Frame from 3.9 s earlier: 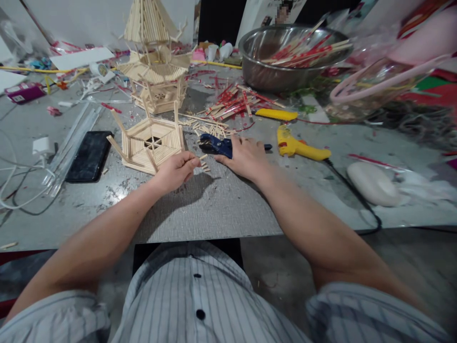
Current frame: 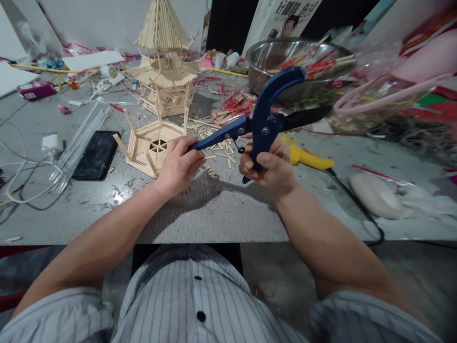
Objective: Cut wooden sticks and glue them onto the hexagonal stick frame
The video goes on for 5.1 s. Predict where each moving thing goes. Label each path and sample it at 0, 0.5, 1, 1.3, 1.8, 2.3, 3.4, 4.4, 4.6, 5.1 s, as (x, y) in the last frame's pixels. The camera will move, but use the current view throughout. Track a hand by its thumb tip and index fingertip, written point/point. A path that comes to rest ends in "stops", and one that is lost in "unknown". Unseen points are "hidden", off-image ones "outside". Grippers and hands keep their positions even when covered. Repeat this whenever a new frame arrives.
blue ratchet cutter: (260, 128) (261, 133) (261, 129) (250, 138) (261, 131) (266, 129) (290, 128) (222, 159) stops
thin wooden stick: (208, 158) (218, 167) (213, 170) (217, 180) (215, 207) (224, 208) (198, 150) (208, 155) stops
left hand: (204, 160)/(202, 161) (213, 169)/(211, 174) (196, 144)/(194, 156) (213, 159)/(211, 168) (203, 155)/(198, 166) (228, 214)/(212, 217) (195, 154)/(192, 161) (203, 161)/(205, 165) stops
right hand: (259, 156)/(248, 148) (246, 166)/(229, 152) (256, 148)/(232, 158) (250, 157)/(228, 159) (259, 155)/(242, 144) (256, 150)/(236, 139) (254, 151)/(247, 134) (222, 170)/(217, 151) (221, 171)/(216, 151) (221, 172)/(216, 155)

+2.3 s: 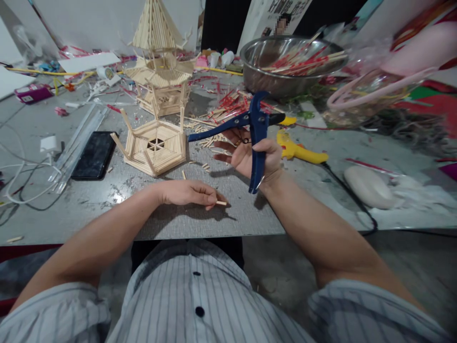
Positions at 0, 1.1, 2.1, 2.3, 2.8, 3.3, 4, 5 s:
blue ratchet cutter: (256, 124) (279, 121) (218, 155) stops
thin wooden stick: (221, 203) (194, 148) (204, 152) stops
left hand: (223, 207)/(209, 212) (191, 152)/(189, 158) (198, 158)/(201, 162) (198, 158)/(200, 164) (198, 158)/(200, 164) (199, 159)/(197, 167) (195, 161)/(193, 169) (196, 159)/(199, 158)
right hand: (249, 146)/(230, 135) (248, 147)/(240, 130) (218, 167)/(212, 148) (218, 167)/(212, 148) (218, 168)/(212, 153) (218, 169)/(216, 156) (217, 169)/(218, 159) (220, 170)/(205, 148)

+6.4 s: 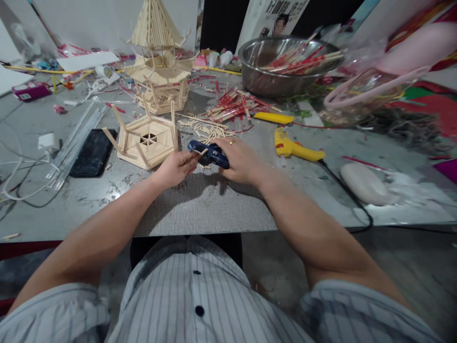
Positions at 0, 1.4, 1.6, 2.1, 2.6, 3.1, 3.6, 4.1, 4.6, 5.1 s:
blue ratchet cutter: (216, 155) (216, 156) (216, 156) (216, 156) (217, 155) (217, 158) (225, 141) (228, 142) (231, 141) (231, 141)
thin wooden stick: (203, 152) (203, 153) (204, 153) (203, 152) (204, 151) (207, 160) (200, 151) (202, 160) stops
left hand: (199, 160)/(192, 172) (205, 159)/(189, 171) (204, 159)/(190, 170) (205, 160)/(192, 170) (202, 160)/(192, 169) (208, 164)/(197, 174) (202, 156)/(197, 163) (196, 163)/(193, 170) stops
right hand: (219, 167)/(205, 146) (219, 165)/(208, 150) (219, 165)/(209, 151) (221, 166)/(215, 157) (220, 166)/(212, 151) (222, 170)/(204, 145) (220, 154)/(227, 131) (221, 148)/(233, 132) (204, 161)/(203, 162) (204, 160)/(208, 165)

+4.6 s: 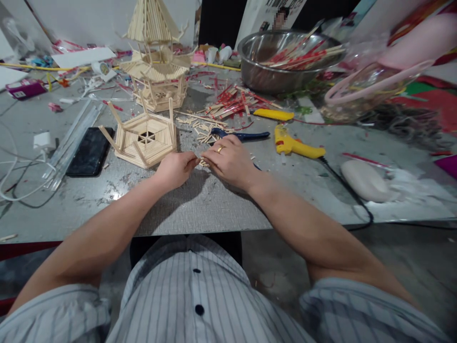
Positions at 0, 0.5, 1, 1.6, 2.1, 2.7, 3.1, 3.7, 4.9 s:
blue ratchet cutter: (230, 137) (230, 137) (230, 137) (230, 137) (231, 141) (243, 104) (237, 115) (259, 116) (214, 150)
thin wooden stick: (201, 159) (201, 160) (201, 163) (198, 154) (194, 148) (197, 144) (203, 153) (216, 161) (200, 146)
left hand: (196, 161)/(192, 169) (196, 161)/(191, 171) (200, 163)/(197, 172) (194, 159)/(198, 156) (191, 152)/(190, 160) (193, 148)/(192, 153) (199, 155)/(198, 157) (210, 161)/(209, 168) (196, 151)/(197, 158)
right hand: (202, 159)/(201, 160) (202, 158)/(207, 163) (204, 162)/(201, 170) (206, 156)/(205, 158) (228, 152)/(236, 149) (246, 120)/(239, 118) (251, 135)/(236, 137) (232, 151)/(215, 142) (216, 164)/(209, 142)

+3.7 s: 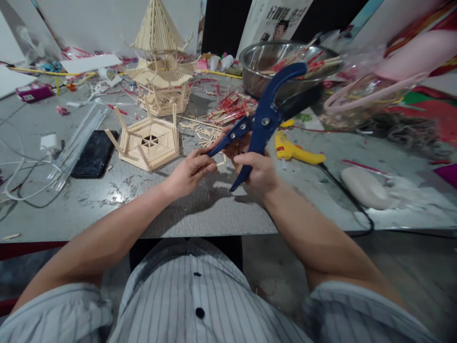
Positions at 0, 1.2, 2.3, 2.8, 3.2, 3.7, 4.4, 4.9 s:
blue ratchet cutter: (261, 124) (217, 155) (217, 156) (216, 157) (216, 156) (217, 158) (229, 145) (227, 141)
thin wooden stick: (218, 165) (203, 151) (204, 150) (203, 151) (202, 150) (205, 155) (202, 154) (203, 161)
left hand: (213, 165)/(211, 172) (199, 155)/(200, 162) (201, 154)/(196, 164) (197, 158)/(196, 163) (193, 160)/(196, 165) (201, 161)/(199, 172) (201, 158)/(198, 170) (201, 164)/(197, 175)
right hand: (234, 156)/(218, 147) (218, 168)/(212, 146) (218, 169)/(216, 157) (217, 169)/(218, 162) (217, 169)/(216, 156) (219, 170)/(208, 149) (220, 155)/(236, 137) (208, 162)/(200, 154)

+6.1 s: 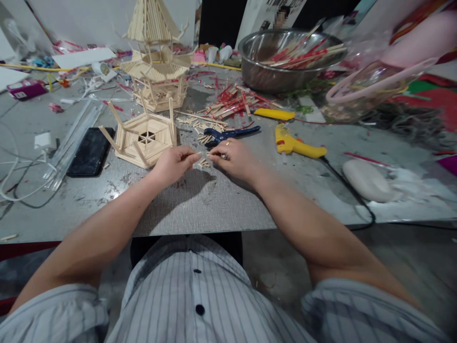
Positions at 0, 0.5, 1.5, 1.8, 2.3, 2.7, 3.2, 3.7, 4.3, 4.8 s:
blue ratchet cutter: (224, 136) (224, 138) (237, 109) (239, 113) (252, 116) (218, 145) (215, 150) stops
thin wooden stick: (198, 154) (193, 147) (199, 146) (203, 151) (210, 157) (198, 144) stops
left hand: (201, 155)/(192, 166) (192, 150)/(193, 161) (196, 152)/(195, 155) (201, 156)/(201, 162) (207, 161)/(206, 167) (197, 151)/(196, 156) (192, 155)/(195, 158) (193, 154)/(192, 162) stops
right hand: (207, 157)/(207, 160) (219, 147)/(219, 147) (235, 136)/(242, 133) (226, 146)/(234, 141) (230, 152)/(219, 141) (222, 159)/(214, 135) (220, 163)/(210, 142) (220, 162)/(210, 144) (220, 163)/(211, 149) (217, 164)/(216, 153)

